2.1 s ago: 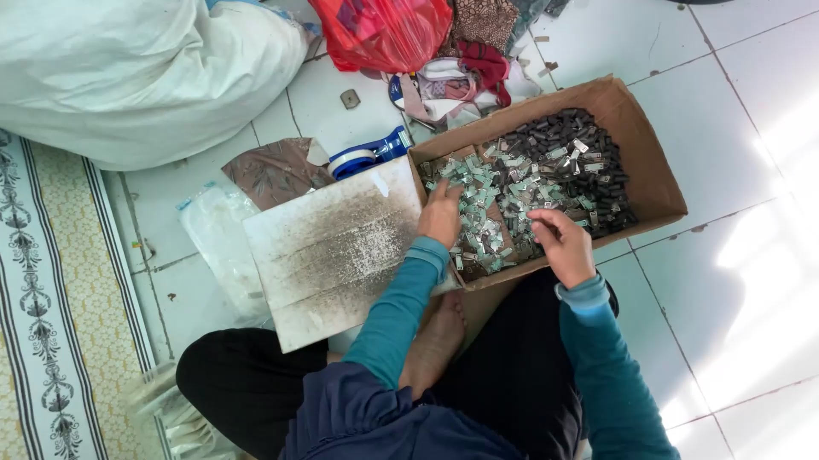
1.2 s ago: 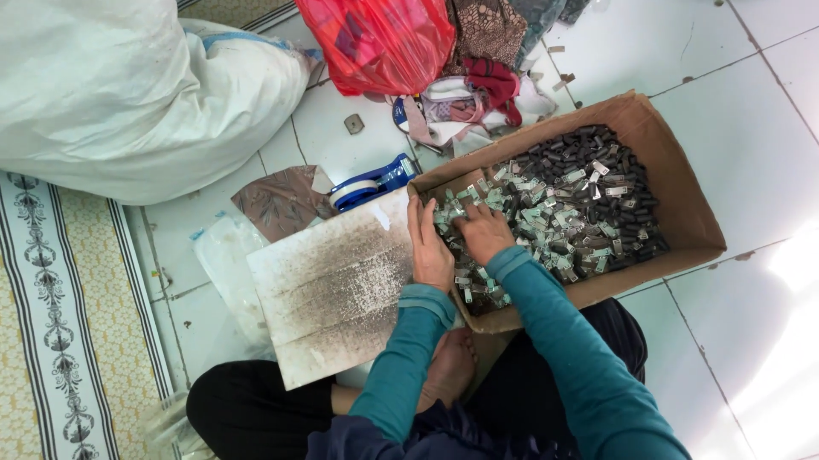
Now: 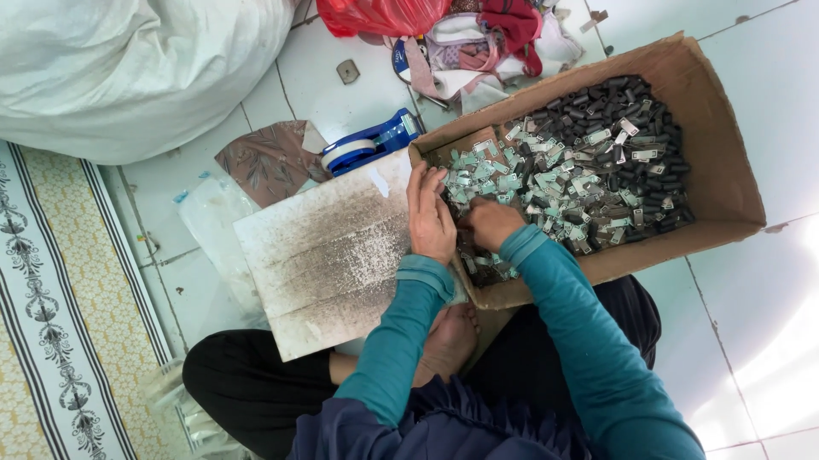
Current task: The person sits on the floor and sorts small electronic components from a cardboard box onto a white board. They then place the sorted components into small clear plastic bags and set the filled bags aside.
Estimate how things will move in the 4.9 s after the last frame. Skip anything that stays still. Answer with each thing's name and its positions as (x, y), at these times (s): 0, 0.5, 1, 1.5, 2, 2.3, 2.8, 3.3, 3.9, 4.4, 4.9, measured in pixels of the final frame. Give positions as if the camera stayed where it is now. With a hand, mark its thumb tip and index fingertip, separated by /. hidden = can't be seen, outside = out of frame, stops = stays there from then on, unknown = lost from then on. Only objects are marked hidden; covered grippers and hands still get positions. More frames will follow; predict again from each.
small flat metal piece: hidden hidden hidden hidden hidden (491, 188) (449, 233) (351, 261) (385, 240) stops
left hand: (432, 196)/(442, 171) (434, 195)/(446, 171) (434, 196)/(444, 171) (435, 197)/(445, 174) (434, 197)/(447, 173) (441, 199)/(453, 181) (439, 244)/(436, 236) (345, 286)/(337, 267) (462, 190)/(465, 177) (454, 176)/(462, 166) (461, 211)/(459, 207)
right hand: (475, 229)/(472, 225) (489, 191)/(477, 193) (489, 194)/(480, 192) (471, 240)/(466, 240) (479, 194)/(471, 184) (488, 194)/(489, 188) (453, 236)/(455, 228) (386, 238)/(373, 228) (480, 188)/(471, 174) (482, 197)/(484, 189) (472, 209)/(471, 208)

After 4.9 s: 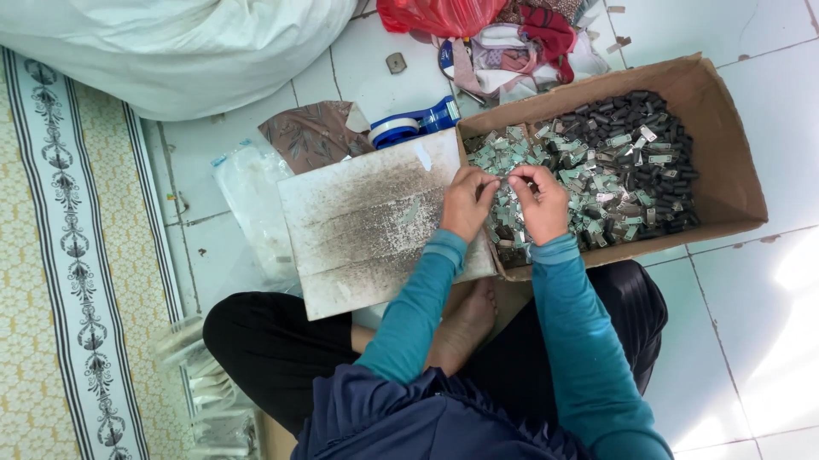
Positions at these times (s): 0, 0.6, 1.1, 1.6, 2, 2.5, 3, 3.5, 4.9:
small flat metal piece: (503, 179) (418, 215) (415, 217) (415, 217) (415, 217) (415, 217) (415, 217) hidden hidden
small flat metal piece: hidden hidden hidden hidden hidden hidden (501, 185) (440, 204) (414, 215)
left hand: (499, 182)/(496, 179) (412, 228)/(410, 217) (514, 174)/(515, 169) (464, 165)/(460, 147) (458, 163)/(457, 146) (461, 161)/(464, 148) (490, 173)/(494, 161) (440, 207)/(439, 198) (487, 175)/(499, 160)
right hand: (512, 177)/(512, 175) (428, 212)/(427, 208) (537, 197)/(527, 188) (504, 207)/(489, 201) (515, 190)/(503, 166) (504, 186)/(491, 183) (503, 189)/(504, 184) (443, 211)/(442, 202) (519, 185)/(503, 177)

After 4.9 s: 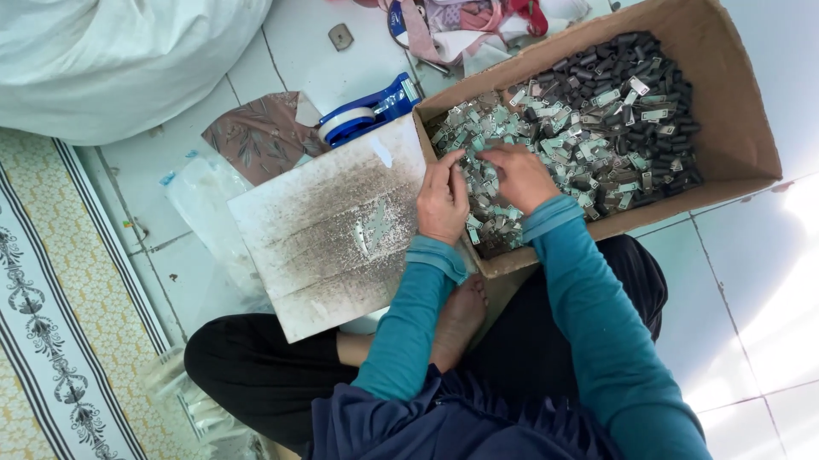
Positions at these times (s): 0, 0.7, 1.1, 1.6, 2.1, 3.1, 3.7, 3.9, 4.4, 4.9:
left hand: (453, 168)/(463, 150) (446, 163)/(455, 145) (447, 163)/(458, 147) (446, 159)/(457, 142) (445, 160)/(457, 143) (447, 158)/(459, 143) (446, 158)/(458, 143) (448, 159)/(460, 144) (444, 156)/(459, 143) (442, 153)/(457, 142)
right hand: (494, 164)/(477, 157) (490, 204)/(468, 191) (498, 200)/(481, 205) (496, 200)/(473, 188) (497, 233)/(484, 242) (488, 229)/(481, 227) (512, 219)/(498, 231) (495, 242)/(497, 249) (540, 218)/(526, 230) (550, 222)/(553, 227)

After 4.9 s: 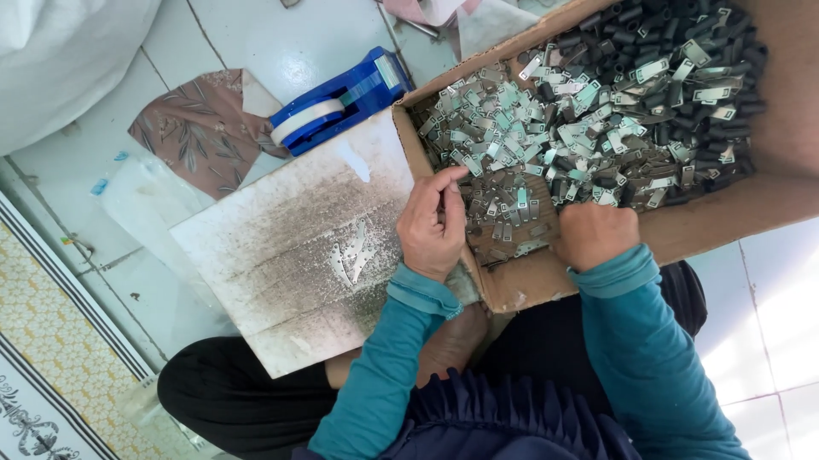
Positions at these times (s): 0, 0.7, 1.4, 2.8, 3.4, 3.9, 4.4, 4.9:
left hand: (444, 187)/(463, 173) (449, 188)/(467, 173) (466, 264)/(471, 259) (460, 200)/(477, 189) (460, 199)/(480, 192) (439, 198)/(460, 176) stops
right hand: (571, 234)/(574, 238) (560, 223)/(573, 218) (493, 238)/(489, 238) (499, 199)/(481, 168) (512, 229)/(501, 226) (511, 210)/(492, 190) (498, 202)/(491, 194) (514, 205)/(504, 202)

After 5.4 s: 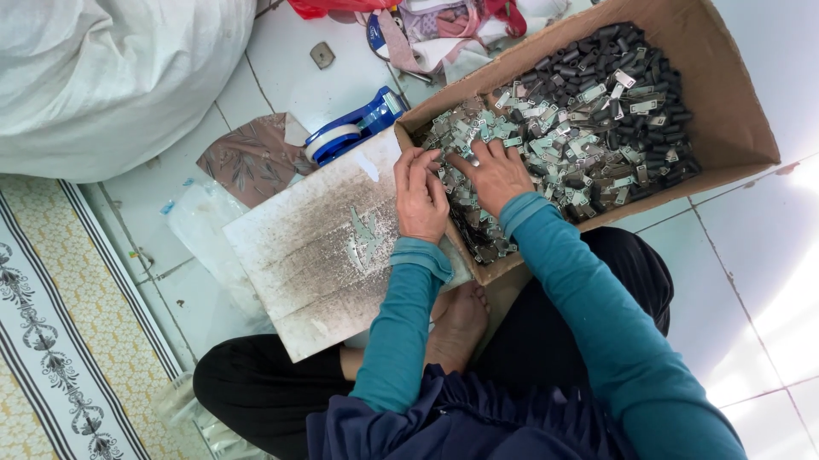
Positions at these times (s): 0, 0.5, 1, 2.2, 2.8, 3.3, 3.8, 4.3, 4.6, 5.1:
brown cardboard flap: (486, 176) (486, 176) (486, 176) (486, 176) (487, 189) (482, 180) (470, 192) (467, 185) stops
left hand: (425, 173)/(437, 151) (424, 172)/(437, 151) (418, 171)/(429, 150) (428, 173)/(444, 158) (525, 191)/(525, 179) (516, 207)/(496, 197) (491, 219)/(478, 206) (488, 208)/(474, 201) (478, 212)/(468, 205) (475, 212)/(466, 205)
right hand: (483, 176)/(451, 155) (488, 205)/(482, 215) (461, 149)/(436, 130) (470, 184)/(450, 170) (548, 215)/(538, 210) (536, 249)/(518, 244) (523, 274)/(503, 251) (549, 186)/(536, 187) (529, 218)/(517, 210) (576, 195)/(570, 186)

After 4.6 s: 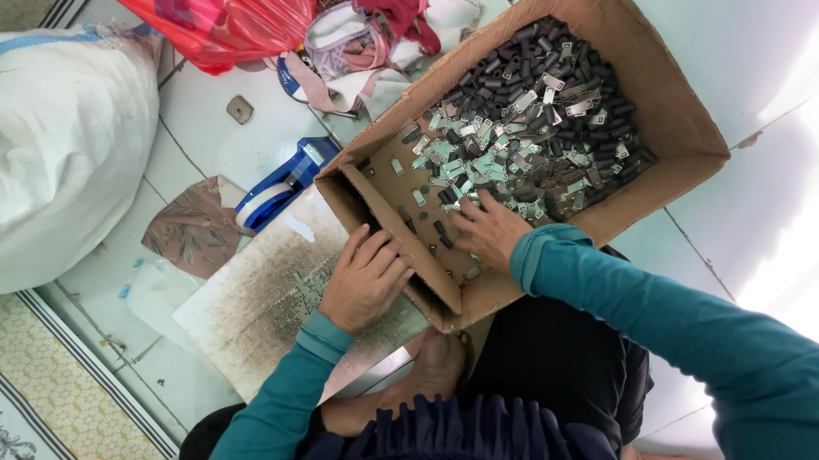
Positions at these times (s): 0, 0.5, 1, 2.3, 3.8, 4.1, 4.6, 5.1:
brown cardboard flap: (402, 238) (400, 236) (401, 237) (434, 209) stops
small bunch of metal pieces: hidden hidden hidden hidden (437, 255) (438, 253) (400, 290) (323, 330)
left hand: (414, 270)/(404, 263) (413, 269)/(402, 262) (414, 271)/(408, 257) (413, 300)/(417, 290) (419, 258)/(414, 236) (420, 258)/(413, 237) (386, 296)/(385, 285) (320, 342)/(329, 334)
right hand: (482, 248)/(468, 241) (526, 215)/(518, 208) (550, 203)/(550, 192) (431, 241)/(425, 218) (452, 264)/(433, 234) (454, 265)/(436, 232) (411, 288)/(400, 270) (360, 311)/(331, 310)

